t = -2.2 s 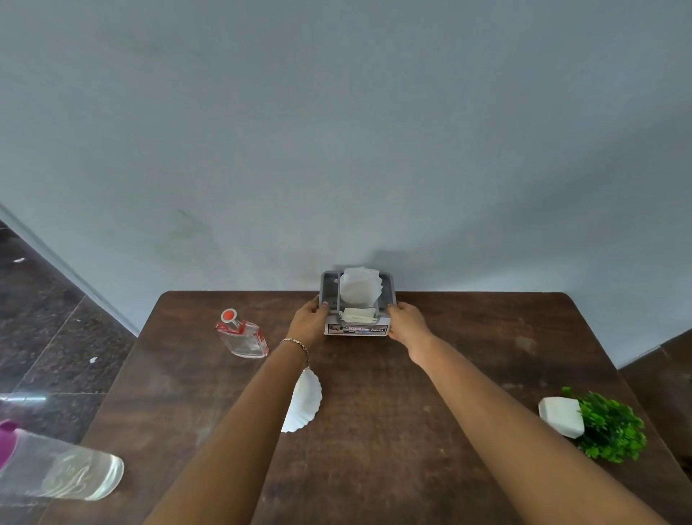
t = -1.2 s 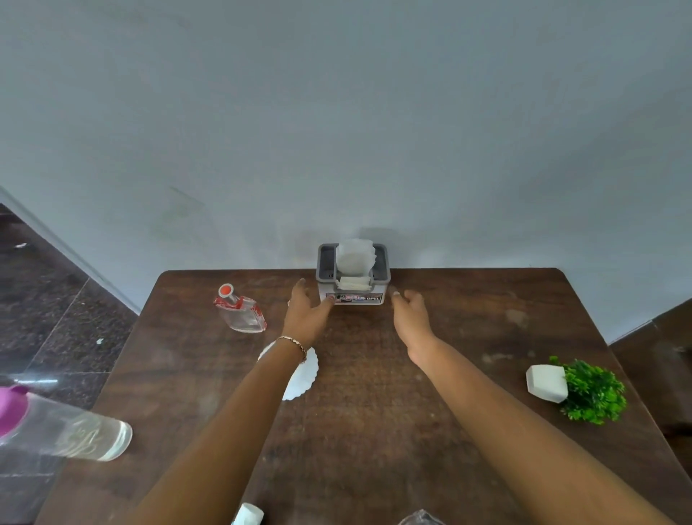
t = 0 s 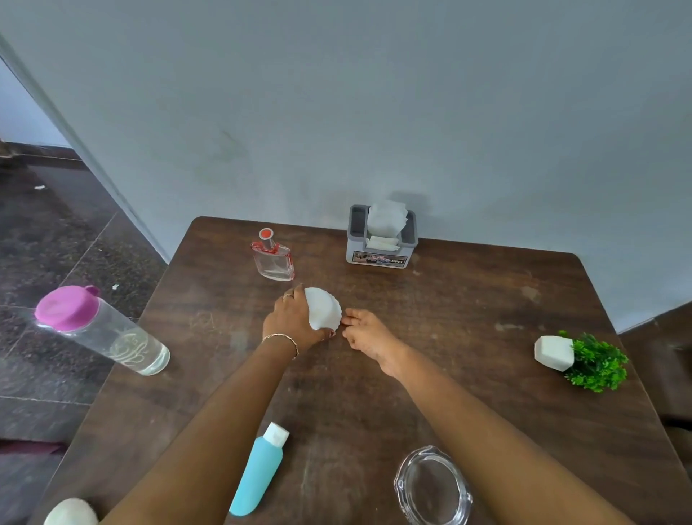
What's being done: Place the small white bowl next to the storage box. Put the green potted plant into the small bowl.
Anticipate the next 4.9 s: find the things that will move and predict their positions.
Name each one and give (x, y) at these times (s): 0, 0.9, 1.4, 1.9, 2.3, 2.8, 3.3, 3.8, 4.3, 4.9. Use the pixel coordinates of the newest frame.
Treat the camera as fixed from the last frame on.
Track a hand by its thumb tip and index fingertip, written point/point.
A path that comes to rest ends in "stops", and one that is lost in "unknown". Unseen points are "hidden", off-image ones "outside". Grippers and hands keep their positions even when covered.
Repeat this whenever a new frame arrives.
small white scalloped bowl: (320, 308) (308, 297) (305, 289) (399, 289) (459, 275) (450, 246) (451, 244) (458, 252) stops
left hand: (333, 334)/(300, 286) (317, 299)/(290, 281) (284, 284)/(303, 289) (366, 278)/(390, 285) (444, 274)/(442, 274) (442, 259)/(435, 246) (446, 255)/(438, 253) (496, 309)/(496, 311) (563, 358)/(542, 340) (618, 395)/(576, 331)
right hand: (348, 337)/(347, 313) (343, 310)/(331, 304) (327, 300)/(326, 298) (425, 297)/(423, 284) (478, 286)/(482, 275) (466, 258)/(462, 250) (469, 255)/(470, 249) (523, 324)/(518, 316) (603, 404)/(604, 399) (604, 386)/(590, 371)

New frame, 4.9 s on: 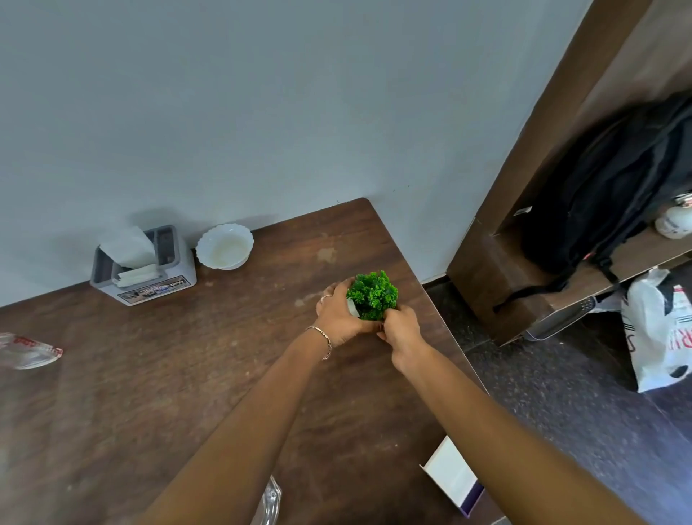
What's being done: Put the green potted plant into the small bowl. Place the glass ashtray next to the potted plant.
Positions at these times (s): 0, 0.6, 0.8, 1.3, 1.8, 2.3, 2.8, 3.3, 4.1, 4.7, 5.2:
green plant in white pot: (371, 296) (330, 290) (327, 296) (278, 278) (208, 225) (220, 233) (219, 237) stops
clear glass ashtray: (269, 503) (269, 503) (269, 503) (269, 503) (269, 503) (269, 503) (269, 503) (269, 503) (243, 498) (236, 496) (248, 444)
left hand: (386, 327)/(355, 279) (339, 283)/(325, 285) (325, 291)/(321, 295) (270, 266)/(275, 278) (187, 217)/(201, 223) (207, 225)/(214, 239) (194, 227)/(188, 228) (206, 311)/(204, 309) outside/(199, 505) outside/(197, 504) (215, 470)/(217, 432)
right hand: (385, 319)/(378, 309) (348, 284)/(346, 277) (347, 288)/(334, 291) (291, 271)/(283, 276) (209, 212)/(215, 220) (217, 219)/(221, 230) (218, 224)/(232, 228) (235, 311)/(243, 305) outside/(236, 474) outside/(241, 469) (260, 421)/(228, 451)

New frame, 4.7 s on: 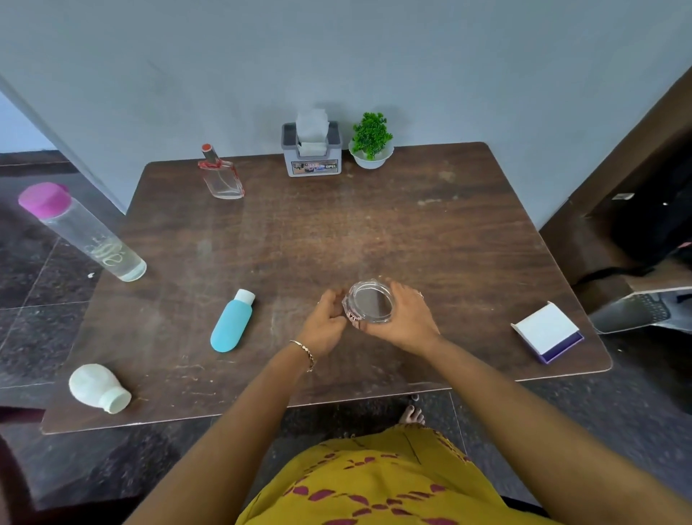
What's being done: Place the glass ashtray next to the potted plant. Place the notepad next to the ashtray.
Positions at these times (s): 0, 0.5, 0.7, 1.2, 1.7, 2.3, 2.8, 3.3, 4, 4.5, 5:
clear glass ashtray: (369, 303) (395, 261) (410, 247) (435, 177) (426, 159) (419, 154) stops
white and purple notepad: (547, 331) (547, 331) (547, 331) (547, 331) (547, 331) (547, 331) (547, 331) (547, 331) (551, 325) (544, 323) (542, 314)
left hand: (338, 324)/(346, 295) (381, 258)/(383, 239) (393, 251)/(392, 234) (429, 184)/(415, 179) (421, 168)/(413, 158) (416, 168)/(403, 158) (434, 182)/(413, 166) (475, 270)/(479, 260) (519, 335)/(522, 310) (517, 319)/(523, 318) (526, 311)/(522, 312)
right hand: (354, 323)/(379, 283) (417, 236)/(380, 261) (441, 214)/(399, 246) (452, 181)/(455, 170) (441, 164)/(441, 161) (432, 158)/(432, 154) (456, 177)/(452, 171) (553, 267)/(541, 251) (554, 357)/(567, 345) (546, 343)/(562, 335) (540, 331)/(555, 324)

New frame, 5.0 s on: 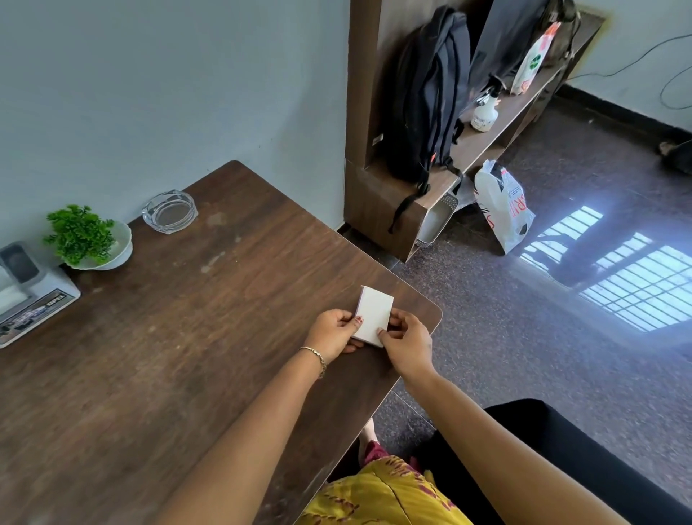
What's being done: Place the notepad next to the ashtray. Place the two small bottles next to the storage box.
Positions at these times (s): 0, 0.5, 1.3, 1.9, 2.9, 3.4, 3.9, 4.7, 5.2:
white and purple notepad: (372, 316) (341, 297) (252, 227) (231, 200) (221, 185) stops
left hand: (360, 318)/(359, 318) (328, 302)/(330, 303) (242, 241)/(224, 240) (229, 219)/(214, 211) (226, 216)/(210, 204) (188, 316)/(178, 302) outside outside outside
right hand: (380, 329)/(387, 311) (355, 292)/(363, 278) (268, 225)/(275, 215) (249, 190)/(251, 189) (241, 181)/(249, 176) (196, 277)/(193, 269) (86, 491)/(76, 480) outside outside

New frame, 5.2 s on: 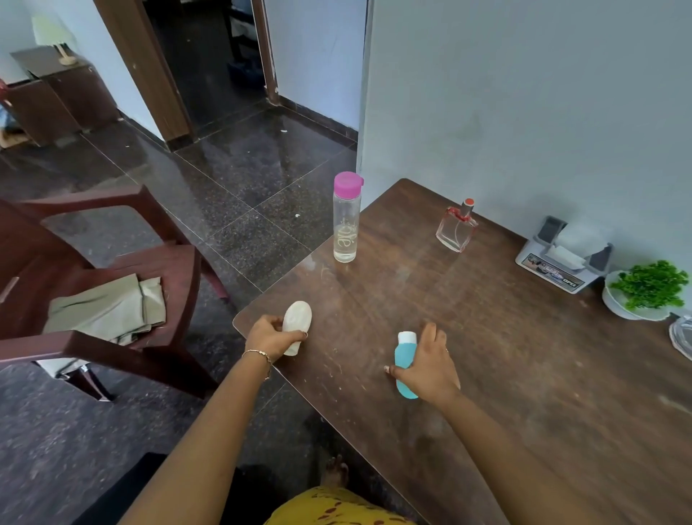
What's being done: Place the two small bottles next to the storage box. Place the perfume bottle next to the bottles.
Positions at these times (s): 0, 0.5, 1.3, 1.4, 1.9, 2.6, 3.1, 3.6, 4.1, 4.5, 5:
small blue bottle with white cap: (405, 366) (414, 334) (526, 245) (540, 227) (529, 207) (517, 219) stops
small cream-white bottle: (295, 326) (335, 306) (460, 222) (477, 203) (505, 189) (493, 208) (488, 211) stops
left hand: (306, 335)/(282, 323) (350, 318)/(330, 307) (464, 227)/(458, 214) (481, 208)/(472, 194) (501, 191)/(504, 179) (491, 204)/(494, 197) (488, 205)/(491, 196) (490, 185)/(492, 179) (434, 209)/(437, 203) (473, 242)/(451, 219) (474, 231)/(447, 206)
right hand: (384, 368)/(420, 330) (403, 344)/(424, 335) (530, 246)/(546, 242) (543, 227)/(561, 219) (539, 200)/(544, 190) (528, 210)/(528, 206) (526, 213)/(527, 208) (527, 208)/(543, 179) (480, 227)/(492, 214) (463, 232)/(471, 222) (465, 224)/(472, 212)

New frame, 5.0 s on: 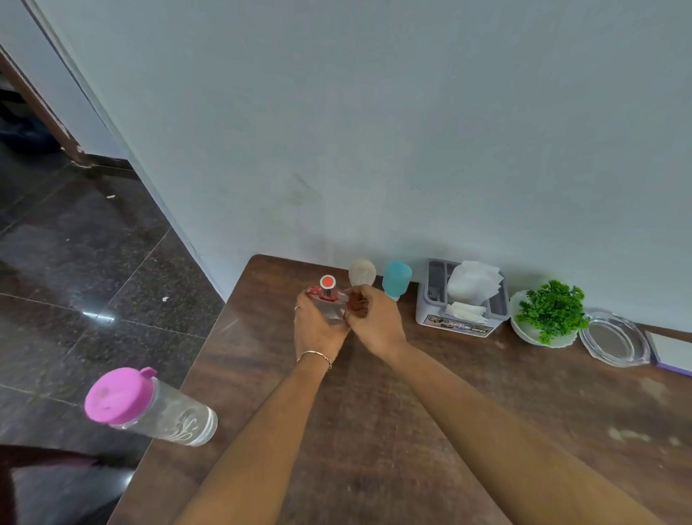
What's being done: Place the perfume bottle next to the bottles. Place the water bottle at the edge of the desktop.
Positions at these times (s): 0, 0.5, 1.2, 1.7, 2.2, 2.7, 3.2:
glass perfume bottle with red top: (328, 301) (315, 266) stops
clear water bottle with pink lid: (152, 407) (152, 407) (152, 407) (152, 407) (154, 416) (180, 376) (247, 269)
left hand: (359, 315)/(316, 291) (339, 282)/(302, 266) (336, 308)/(283, 283) (280, 439)/(271, 416) (202, 444)/(161, 415) (226, 398)/(200, 372) (278, 294)/(257, 280)
right hand: (344, 313)/(346, 292) (364, 321)/(360, 310) (359, 333)/(356, 321) (310, 402)/(310, 392) (260, 431)/(260, 415) (306, 386)/(306, 376) (359, 349)/(356, 346)

